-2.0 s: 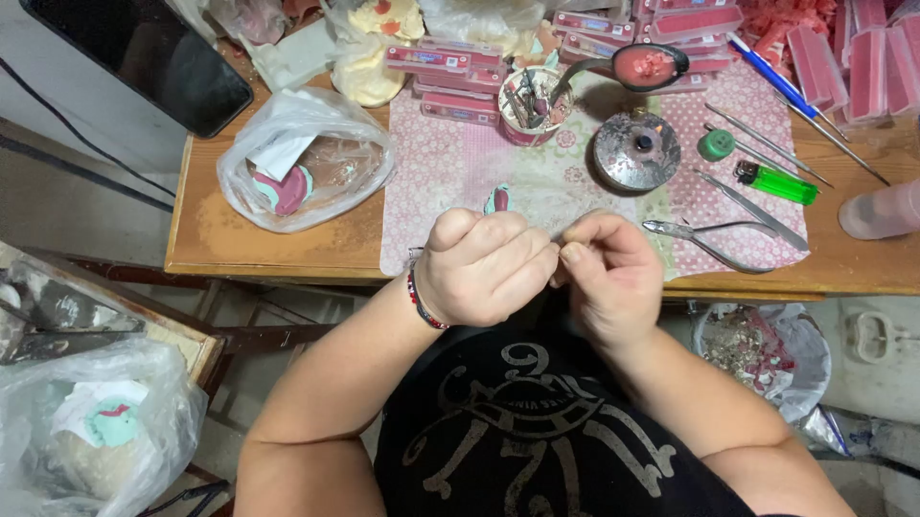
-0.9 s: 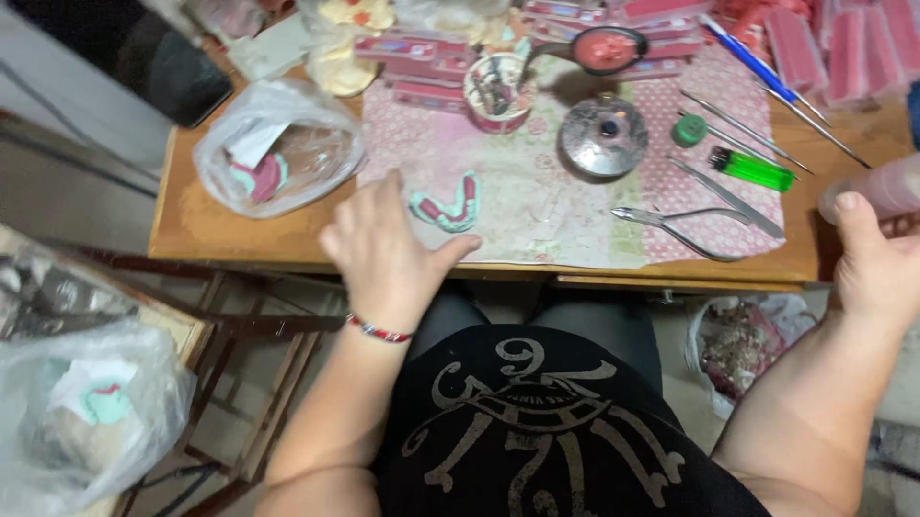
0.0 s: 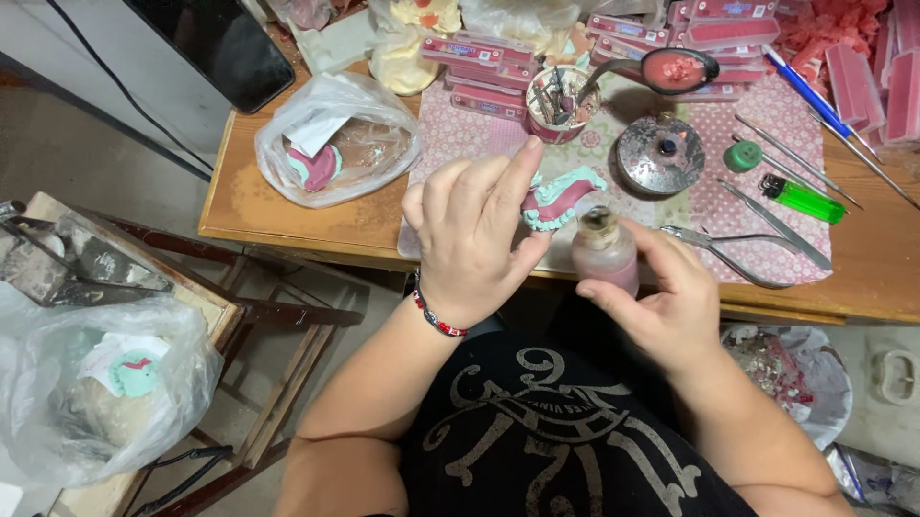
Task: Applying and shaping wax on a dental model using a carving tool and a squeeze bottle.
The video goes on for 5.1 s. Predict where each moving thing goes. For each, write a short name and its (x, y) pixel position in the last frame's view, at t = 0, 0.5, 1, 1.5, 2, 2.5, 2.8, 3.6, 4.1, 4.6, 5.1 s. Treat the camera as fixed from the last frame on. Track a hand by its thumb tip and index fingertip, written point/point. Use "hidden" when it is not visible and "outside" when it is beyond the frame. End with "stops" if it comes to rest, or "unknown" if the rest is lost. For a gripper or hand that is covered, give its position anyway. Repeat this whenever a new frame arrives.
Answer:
teal dental model with pink wax: (558, 200) (560, 198) (562, 194) (566, 196) (510, 220) (513, 211) (513, 211) (513, 211) (513, 211) (510, 220) (506, 220)
translucent squeeze bottle with nozzle: (604, 254) (587, 257) (606, 254) (614, 248) outside (899, 247) stops
left hand: (552, 224)/(529, 148) (556, 224)/(528, 150) (555, 215)/(528, 147) (558, 219)/(532, 152) (523, 251)/(487, 189) (608, 284)/(587, 229) (601, 285)/(595, 253) (617, 285)/(610, 247) (580, 293)/(562, 230) (525, 248)/(504, 176) (529, 243)/(506, 223)
right hand: (581, 288)/(613, 222) (570, 285)/(595, 226) (587, 277)/(616, 227) (597, 268)/(624, 223) (916, 247)/outside outside (796, 305)/(817, 313) (633, 249)/(637, 233) (629, 229)/(633, 224) (539, 220)/(535, 219) (531, 222)/(536, 221)

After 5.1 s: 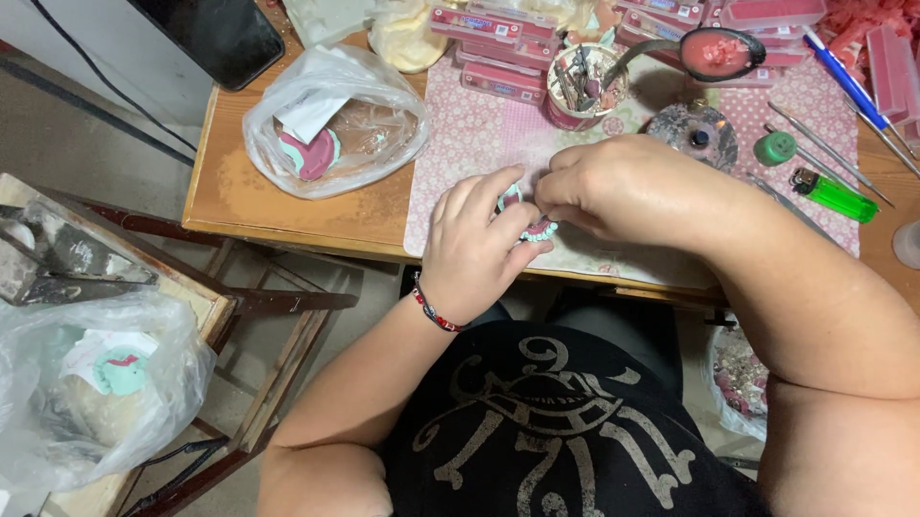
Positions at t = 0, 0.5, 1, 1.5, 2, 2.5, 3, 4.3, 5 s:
left hand: (552, 241)/(528, 219) (552, 242)/(531, 224) (547, 240)/(529, 221) (550, 239)/(522, 233) (551, 242)/(521, 232) (549, 247)/(523, 234) (546, 252)/(521, 233) (539, 247)/(520, 234) (544, 268)/(500, 171)
right hand: (555, 218)/(560, 217) (559, 213)/(565, 209) (563, 232)/(565, 217) (560, 228)/(561, 219) (552, 226)/(566, 225) (556, 224)/(567, 220) (557, 232)/(559, 205) (558, 231)/(555, 192) (609, 224)/(622, 169)

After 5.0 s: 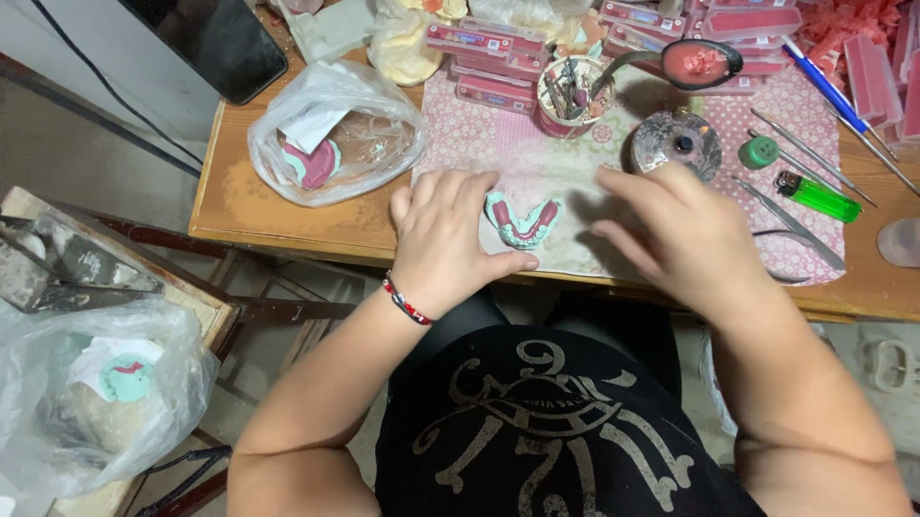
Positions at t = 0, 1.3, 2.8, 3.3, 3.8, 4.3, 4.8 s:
teal dental model with pink wax: (522, 223) (606, 173) (607, 176) (595, 207) (584, 209) (572, 200) (564, 200)
translucent squeeze bottle with nozzle: (901, 241) (646, 236) (658, 229) outside outside stops
left hand: (537, 270)/(493, 177) (593, 198)/(573, 121) (593, 204)/(576, 138) (599, 254)/(574, 168) (568, 205)/(558, 178) (557, 206)/(546, 172) (557, 204)/(544, 169)
right hand: (598, 226)/(608, 174) (614, 270)/(661, 205) (630, 256)/(688, 207) outside (784, 279)/(794, 276) (590, 231)/(581, 208) (591, 235)/(600, 187)

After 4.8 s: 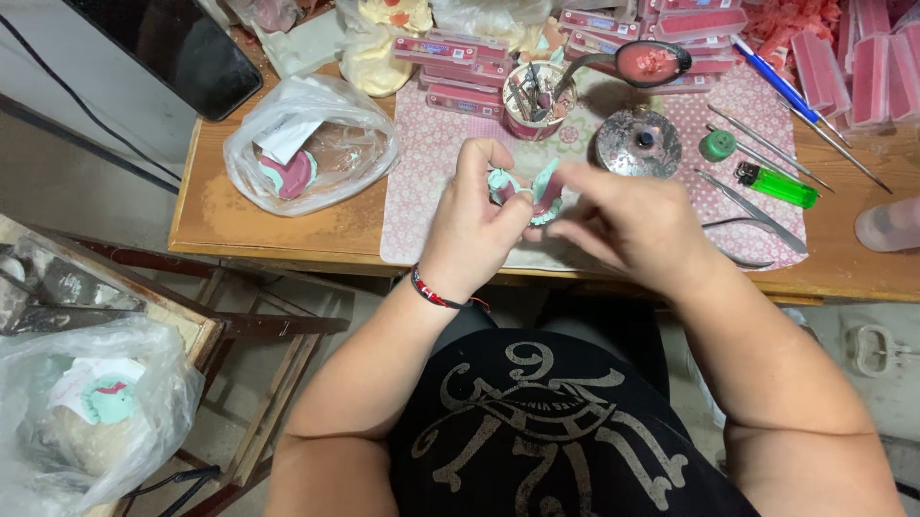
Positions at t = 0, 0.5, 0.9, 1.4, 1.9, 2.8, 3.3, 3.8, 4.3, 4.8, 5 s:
teal dental model with pink wax: (528, 194) (527, 190) (532, 189) (536, 190) (542, 199) (549, 208) (557, 198) (572, 202) (565, 198) stops
round metal alcohol burner: (637, 146) (637, 146) (637, 146) (637, 146) (637, 146) (626, 112) stops
thin metal wax carving tool: (841, 149) (841, 149) (841, 149) (841, 149) (841, 149) (841, 149) (841, 149) (841, 149) (841, 149) (841, 149) (826, 129)
green lighter: (778, 184) (778, 184) (778, 184) (778, 184) (778, 184) (778, 184) (778, 184) (778, 184) (778, 184) (788, 163) (787, 160)
left hand: (521, 197)/(507, 165) (509, 190)/(499, 174) (513, 191)/(500, 169) (517, 198)/(511, 168) (521, 206)/(516, 176) (552, 246)/(548, 190) (562, 238)/(559, 167) (562, 236)/(584, 179) (564, 223)/(587, 160) (607, 105)/(593, 111) (605, 122)/(583, 127)
right hand: (558, 228)/(562, 180) (650, 292)/(669, 254) (535, 230)/(565, 217) (555, 229)/(559, 209) (555, 225)/(555, 208) (626, 163)/(665, 150) (692, 211)/(687, 204) (800, 168)/(819, 171) (799, 166)/(788, 160) (798, 187)/(784, 163) (850, 159)/(848, 135)

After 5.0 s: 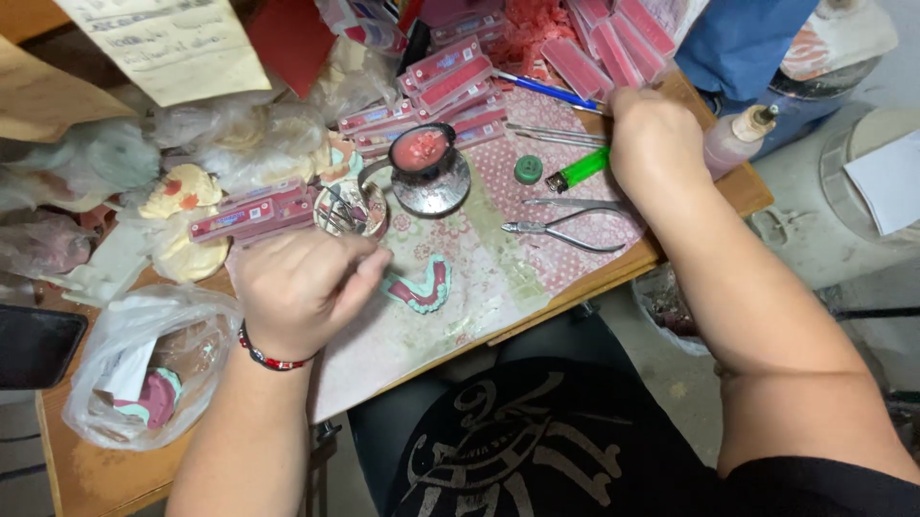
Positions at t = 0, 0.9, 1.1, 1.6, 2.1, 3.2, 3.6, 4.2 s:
metal pliers: (561, 230) (561, 230) (561, 230) (540, 226) (539, 116) (542, 128) stops
thin metal wax carving tool: (599, 112) (560, 161) (590, 179) (566, 217) (557, 131) (507, 176) stops
left hand: (382, 245)/(371, 251) (369, 252)/(357, 257) (369, 251)/(356, 256) (373, 251)/(368, 255) (370, 249)/(364, 250) (416, 318)/(431, 242) stops
right hand: (631, 127)/(619, 108) (603, 165)/(571, 127) (557, 193)/(587, 183) (541, 235)/(562, 230) (549, 116)/(558, 97) (507, 167)/(479, 152) stops

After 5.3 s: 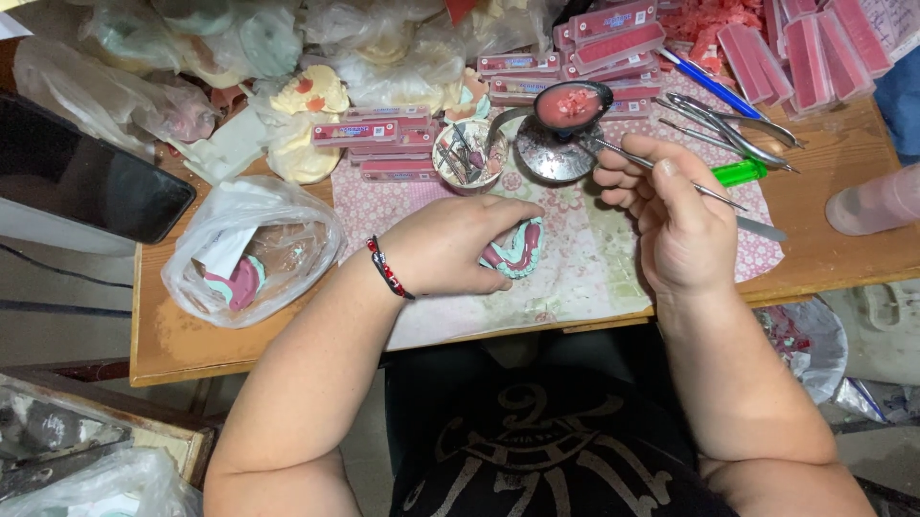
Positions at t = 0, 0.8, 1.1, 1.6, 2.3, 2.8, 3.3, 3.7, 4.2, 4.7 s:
teal dental model with pink wax: (513, 248) (513, 248) (514, 249) (514, 250) (514, 250) (515, 249) (512, 252) (512, 251) (506, 252) (497, 259)
thin metal wax carving tool: (666, 172) (666, 173) (665, 174) (665, 175) (665, 175) (671, 225) (612, 297) (617, 298) (665, 232) (640, 191)
left hand: (507, 286)/(539, 210) (506, 287)/(537, 212) (508, 287)/(539, 211) (507, 285)/(539, 208) (505, 286)/(540, 210) (503, 286)/(542, 215) (511, 285)/(541, 210) (510, 285)/(540, 209) (492, 303)/(535, 204) (459, 281)/(525, 217)
right hand: (661, 166)/(631, 138) (660, 165)/(631, 138) (660, 166)/(630, 138) (658, 167)/(629, 139) (658, 166)/(628, 139) (651, 211)/(635, 204) (586, 284)/(575, 273) (595, 284)/(581, 280) (645, 218)/(628, 208) (632, 186)/(619, 159)

